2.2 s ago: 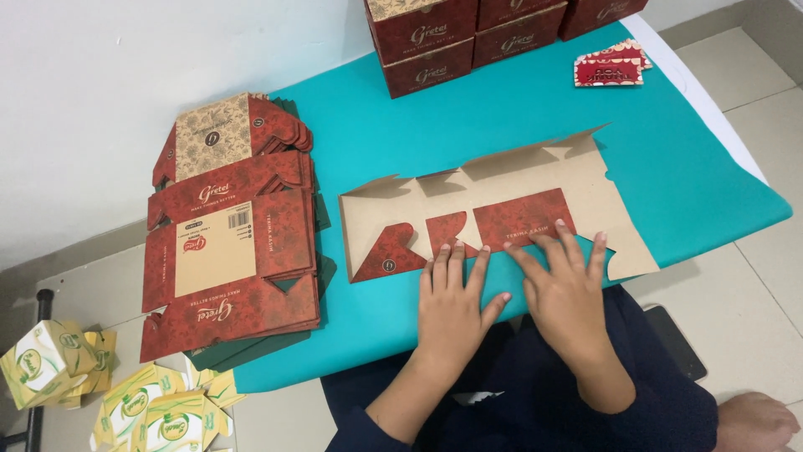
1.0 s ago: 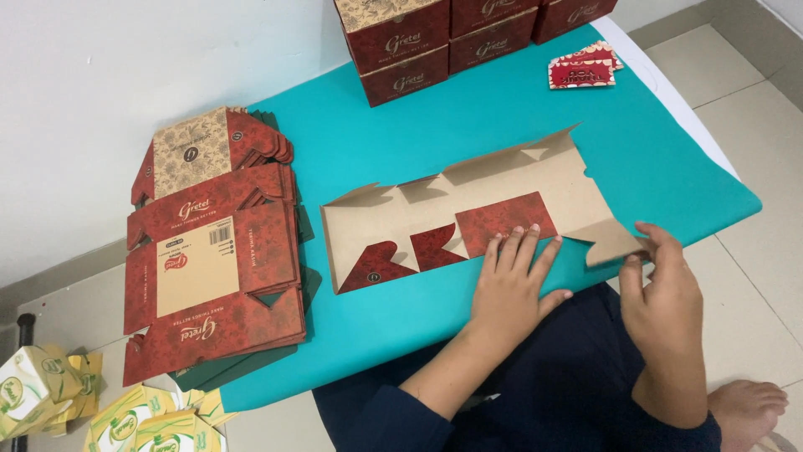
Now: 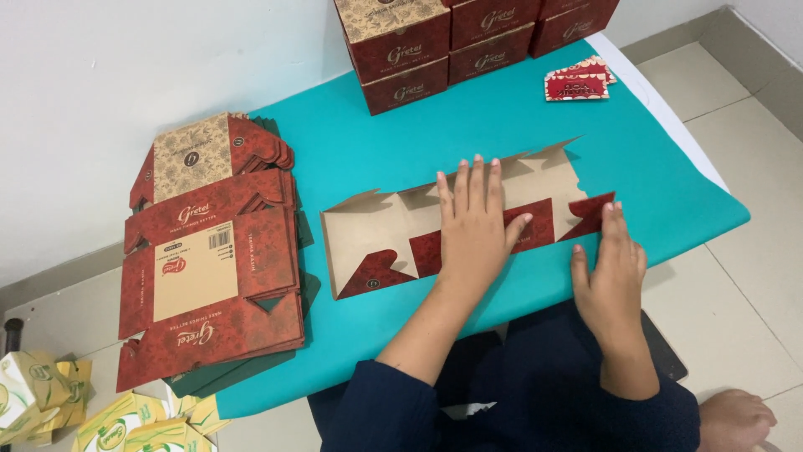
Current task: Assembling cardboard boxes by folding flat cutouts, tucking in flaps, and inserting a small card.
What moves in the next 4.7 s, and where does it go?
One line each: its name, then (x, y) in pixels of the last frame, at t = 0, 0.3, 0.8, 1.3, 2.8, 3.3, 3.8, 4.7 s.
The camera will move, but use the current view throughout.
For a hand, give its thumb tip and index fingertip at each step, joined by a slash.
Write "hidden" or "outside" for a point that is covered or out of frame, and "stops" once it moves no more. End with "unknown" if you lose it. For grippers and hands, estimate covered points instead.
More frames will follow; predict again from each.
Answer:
red and tan cardboard box: (462, 217) (462, 212) (440, 208) stops
left hand: (529, 214)/(497, 163) (530, 227)/(508, 179) (509, 220)/(517, 201) (493, 219)/(503, 206) (414, 281)/(387, 253) (445, 259)/(442, 256) (469, 240)/(471, 240) (446, 251)/(448, 243)
right hand: (578, 247)/(607, 204) (585, 242)/(606, 208) (525, 226)/(531, 204) (540, 198)/(529, 197) (516, 220)/(517, 210) (507, 224)/(510, 216) (508, 225)/(512, 217) (552, 223)/(535, 193)

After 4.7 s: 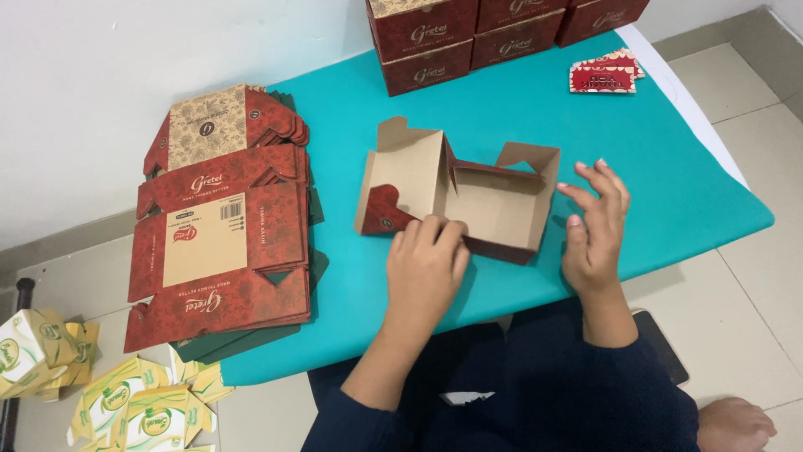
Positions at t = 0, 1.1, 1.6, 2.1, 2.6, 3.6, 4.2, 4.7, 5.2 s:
red and tan cardboard box: (458, 195) (425, 214) (457, 179) (457, 180) (463, 178) (462, 179) (458, 181) stops
left hand: (462, 239)/(465, 231) (443, 310)/(434, 243) (419, 234)/(408, 228) (416, 234)/(412, 222) (426, 243)/(427, 227) (429, 250)/(434, 227) (420, 245)/(417, 228) (411, 243)/(406, 238) (416, 237)/(414, 236)
right hand: (574, 216)/(556, 185) (465, 220)/(456, 188) (494, 220)/(489, 215) (472, 229)/(465, 224) (486, 222)/(478, 218) (465, 227)/(465, 215) (455, 234)/(443, 217) stops

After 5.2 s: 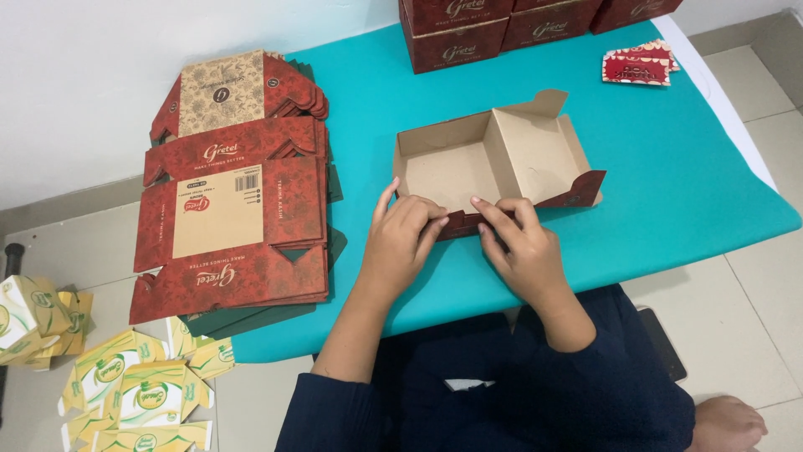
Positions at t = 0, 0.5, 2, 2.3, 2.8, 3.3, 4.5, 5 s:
red and tan cardboard box: (492, 164) (486, 159) (468, 187) (465, 194) (460, 187) (464, 187) (474, 186) (473, 183)
red thank-you card: (635, 70) (635, 70) (585, 63) (475, 174) (433, 229) (464, 210) stops
left hand: (445, 219)/(444, 217) (466, 237)/(463, 216) (423, 206)/(403, 176) (420, 206)/(402, 180) (418, 205)/(400, 171) (413, 189)/(402, 157) (437, 185)/(400, 128) (425, 176)/(396, 129)
right hand: (483, 224)/(474, 200) (490, 220)/(475, 212) (622, 67)/(603, 61) (506, 162)/(488, 157) (444, 207)/(438, 200) (535, 64)/(523, 81) (525, 176)/(529, 102) (529, 173)/(536, 109)

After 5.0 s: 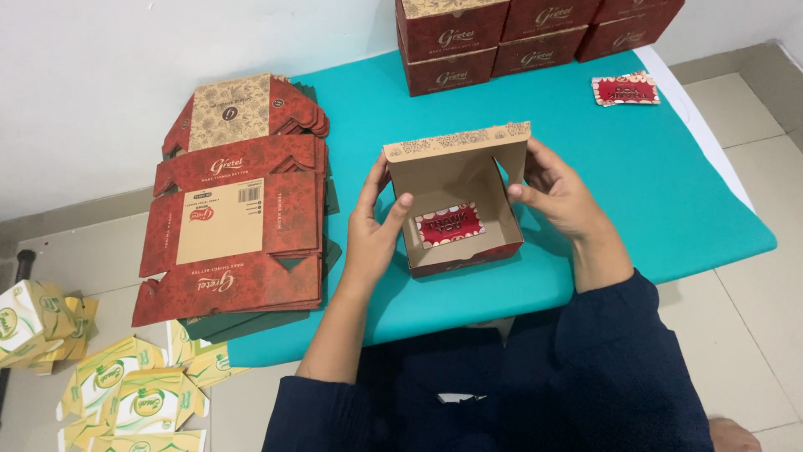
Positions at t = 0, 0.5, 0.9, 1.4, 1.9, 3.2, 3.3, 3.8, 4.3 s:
red and tan cardboard box: (458, 201) (458, 201) (459, 207) (454, 192) (443, 192) (442, 187) (442, 188) (441, 183) (432, 9)
left hand: (411, 193)/(386, 151) (405, 196)/(382, 152) (403, 198)/(383, 157) (402, 201)/(389, 159) (381, 218)/(388, 176) (402, 234)/(403, 226) (401, 233)/(401, 225) (402, 233)/(402, 225) (396, 223)/(390, 208)
right hand: (510, 192)/(516, 133) (509, 201)/(516, 137) (505, 204)/(509, 142) (495, 192)/(500, 143) (499, 214)/(491, 165) (501, 213)/(500, 208) (498, 216)/(497, 211) (501, 216)/(500, 210) (508, 28)/(512, 14)

